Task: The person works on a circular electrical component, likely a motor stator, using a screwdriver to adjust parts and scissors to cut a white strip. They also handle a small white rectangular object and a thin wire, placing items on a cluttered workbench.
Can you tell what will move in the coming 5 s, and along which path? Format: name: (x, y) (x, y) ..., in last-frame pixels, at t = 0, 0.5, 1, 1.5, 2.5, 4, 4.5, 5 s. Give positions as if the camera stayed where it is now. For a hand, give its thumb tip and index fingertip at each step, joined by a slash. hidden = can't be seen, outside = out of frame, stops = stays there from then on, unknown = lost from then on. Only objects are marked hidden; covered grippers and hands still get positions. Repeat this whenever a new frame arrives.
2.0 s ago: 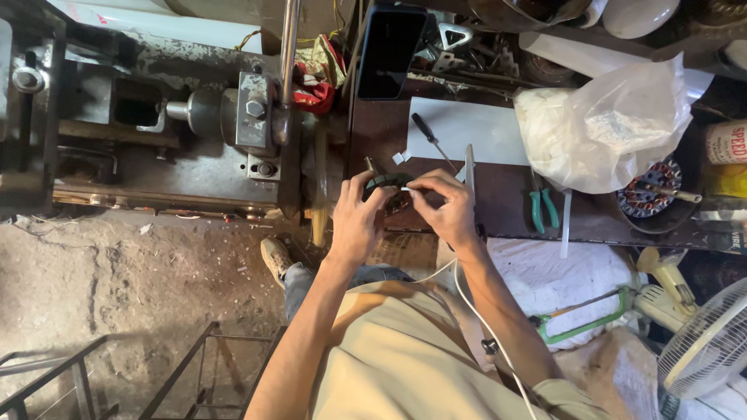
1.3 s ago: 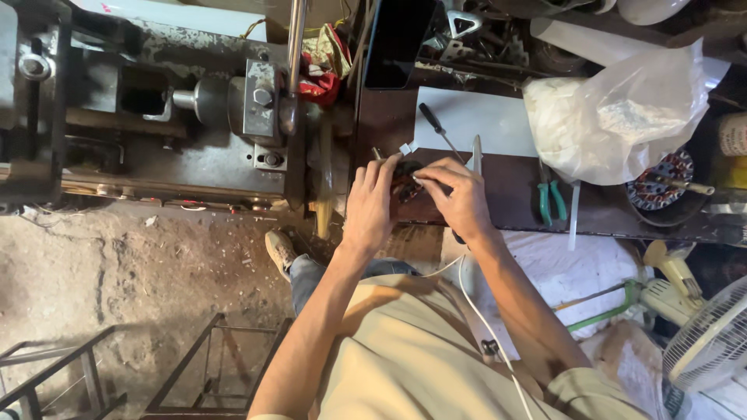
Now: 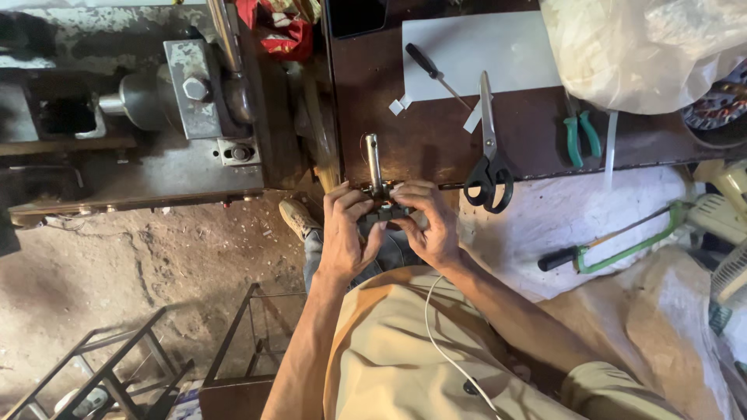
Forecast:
dark motor stator with copper coils and shaft: (381, 211) (384, 206) (373, 135) (344, 147) (357, 147) (363, 144) (363, 141) (354, 145)
black-handled screwdriver: (435, 75) (435, 75) (417, 29) (390, 79) (393, 88) (414, 55) stops
small white insulation piece: (405, 102) (405, 102) (405, 102) (405, 102) (405, 102) (402, 126) (384, 124) (378, 126)
left hand: (382, 217)/(368, 199) (383, 218)/(367, 196) (379, 130)/(360, 98) (336, 156)/(315, 128) (338, 158)/(339, 146) (348, 158)/(351, 135) (352, 151)/(337, 115) (351, 154)/(336, 120)
right hand: (389, 215)/(400, 195) (393, 215)/(402, 194) (411, 49)/(427, 31) (401, 86)/(403, 60) (386, 100)/(387, 83) (404, 121)/(399, 111) (391, 128)/(388, 118) (387, 131)/(383, 122)

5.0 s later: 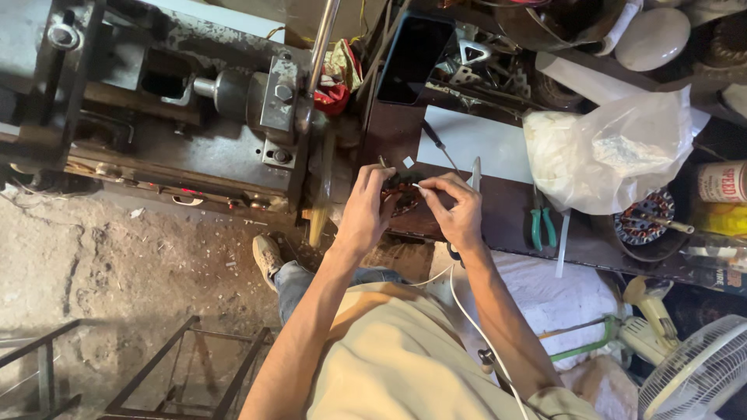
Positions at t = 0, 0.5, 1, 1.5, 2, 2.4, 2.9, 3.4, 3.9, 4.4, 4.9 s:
dark motor stator with copper coils and shaft: (399, 194) (401, 192) (406, 191) (394, 235) (396, 224) (406, 195) (391, 193) stops
black-handled screwdriver: (440, 145) (440, 145) (440, 145) (440, 145) (440, 145) (444, 144) (452, 165) (430, 177) (435, 174) (433, 161) (439, 134)
left hand: (393, 200)/(392, 171) (394, 199)/(394, 172) (399, 200)/(392, 175) (389, 248)/(383, 225) (392, 238)/(388, 213) (400, 188)/(394, 168) (381, 201)/(377, 167) (383, 196)/(386, 178) (380, 200)/(390, 184) stops
right hand: (425, 191)/(424, 183) (419, 191)/(418, 182) (417, 191)/(426, 173) (398, 244)/(409, 227) (399, 234)/(410, 215) (441, 146)/(451, 134) (463, 164)/(468, 150) (429, 174)/(431, 167) (427, 171)/(427, 163) (429, 166)/(427, 154) (427, 152)/(424, 143)

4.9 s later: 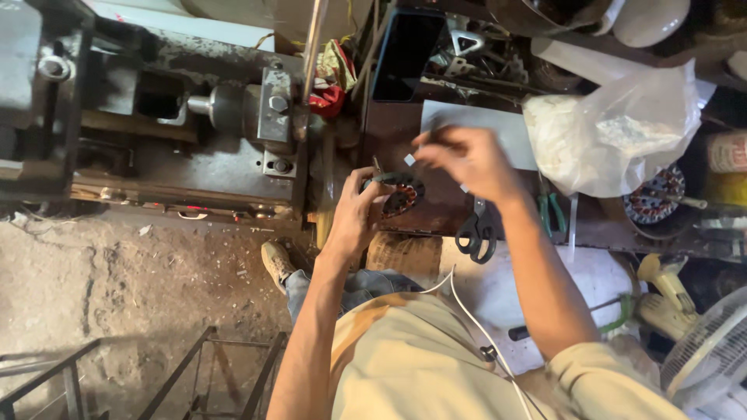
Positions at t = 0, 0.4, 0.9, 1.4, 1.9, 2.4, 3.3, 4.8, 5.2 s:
dark motor stator with copper coils and shaft: (396, 195) (398, 193) (403, 195) (401, 193) (399, 191) (400, 192) (405, 186) (413, 233) (415, 230)
black-handled screwdriver: (434, 135) (436, 140) (445, 150) stops
small white insulation piece: (410, 160) (410, 160) (429, 186) (414, 186) (411, 185) (411, 187) (415, 183) hidden hidden
left hand: (380, 204)/(389, 189) (382, 199)/(387, 190) (390, 203)/(387, 176) (392, 200)/(388, 172) (392, 202)/(389, 170) (393, 201)/(390, 169) (394, 199)/(394, 165) (399, 249)/(395, 230) (401, 247)/(396, 227)
right hand: (424, 155)/(421, 145) (427, 159)/(435, 148) (436, 186)/(433, 179) (423, 189)/(422, 182) (417, 190)/(416, 183) (418, 189)/(416, 181) (420, 187)/(419, 179) (406, 246)/(416, 229) (406, 245)/(415, 227)

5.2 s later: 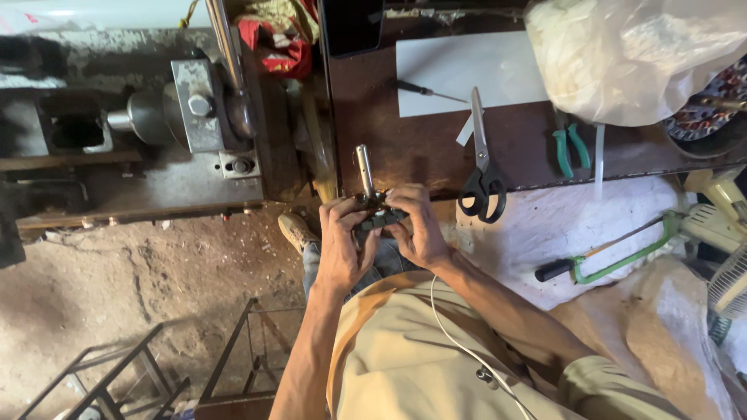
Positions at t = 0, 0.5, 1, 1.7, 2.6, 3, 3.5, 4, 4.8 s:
dark motor stator with copper coils and shaft: (376, 217) (376, 199) (377, 183) (377, 168) (357, 154) stops
motor stator with white slot insulation: (706, 107) (706, 107) (706, 107) (706, 107) (706, 107) (706, 107) (706, 107) (706, 107) (690, 99)
short white insulation strip: (466, 129) (466, 129) (466, 129) (466, 126) (460, 138) (383, 195) (334, 213) (385, 221) (456, 233)
left hand: (376, 227)/(361, 211) (379, 217)/(372, 195) (388, 189)/(378, 170) (385, 163)/(374, 143) (415, 166)/(388, 120) (360, 208)/(360, 201) (329, 226)/(329, 225) (371, 229)/(359, 210) (426, 237)/(422, 229)
right hand: (383, 223)/(389, 200) (392, 212)/(390, 188) (437, 166)/(439, 141) (465, 138)/(482, 108) (445, 147)/(457, 116) (395, 184)/(366, 140) (396, 9)/outside (566, 150)/(571, 139) (727, 89)/(731, 95)

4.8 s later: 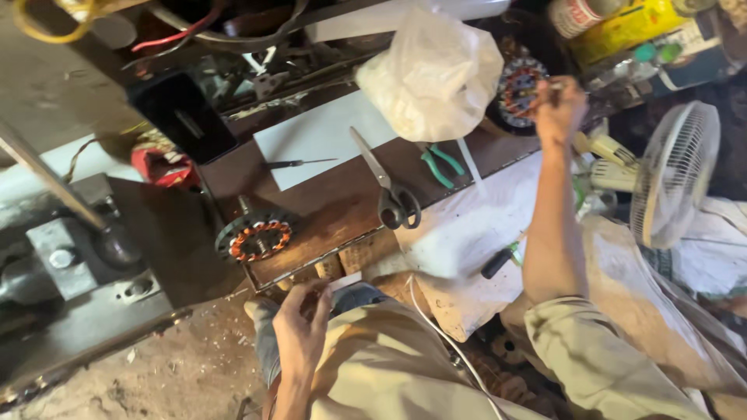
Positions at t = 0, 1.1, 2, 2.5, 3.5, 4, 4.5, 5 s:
black-handled scissors: (388, 187) (388, 187) (385, 257) (369, 248) (397, 201) (394, 193) stops
motor stator with white slot insulation: (524, 91) (327, 119) (332, 113) stops
short white insulation strip: (344, 281) (337, 246) (357, 199) (363, 194) (361, 187) stops
left hand: (324, 293)/(322, 286) (319, 259)/(316, 251) (339, 210)/(336, 202) (347, 204)/(343, 194) (344, 210)/(345, 199) (347, 249)/(349, 233) (341, 257)/(338, 249) (304, 270)/(296, 260)
right hand: (536, 80)/(543, 83) (342, 135)/(361, 103) (393, 292)/(386, 256) (370, 286)/(373, 241) (393, 231)/(399, 197) (364, 243)/(362, 234) (357, 253)/(354, 244) (321, 256)/(316, 251)

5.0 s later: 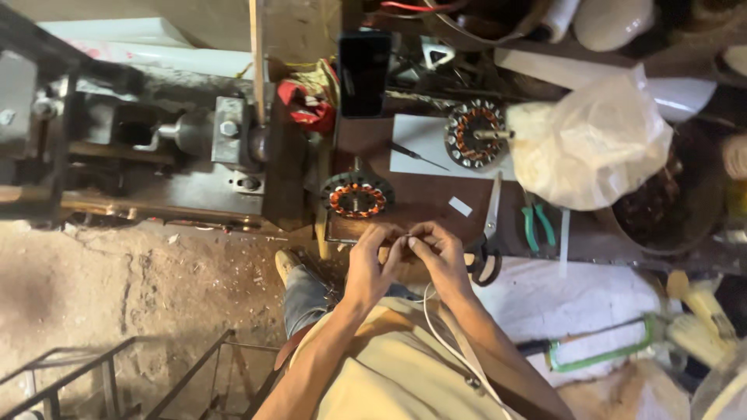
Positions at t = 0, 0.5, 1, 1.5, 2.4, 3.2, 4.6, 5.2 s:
dark motor stator with copper coils and shaft: (357, 195) (357, 195) (357, 195) (357, 195) (357, 195) (357, 195) (376, 193) (370, 201)
black-handled screwdriver: (417, 156) (417, 156) (417, 156) (417, 156) (417, 156) (448, 169) (408, 236) (413, 166)
left hand: (402, 242)/(400, 230) (393, 240)/(392, 231) (392, 246)/(390, 230) (294, 286)/(298, 276) (132, 178)/(124, 173) (342, 219)/(318, 183) (367, 195)/(352, 166) (362, 200)/(344, 171)
right hand: (412, 240)/(409, 235) (409, 237)/(406, 229) (406, 243)/(405, 234) (425, 198)/(425, 188) (417, 218)/(423, 221) (432, 169)/(444, 154) (397, 236)/(402, 227) (408, 165)/(426, 135)

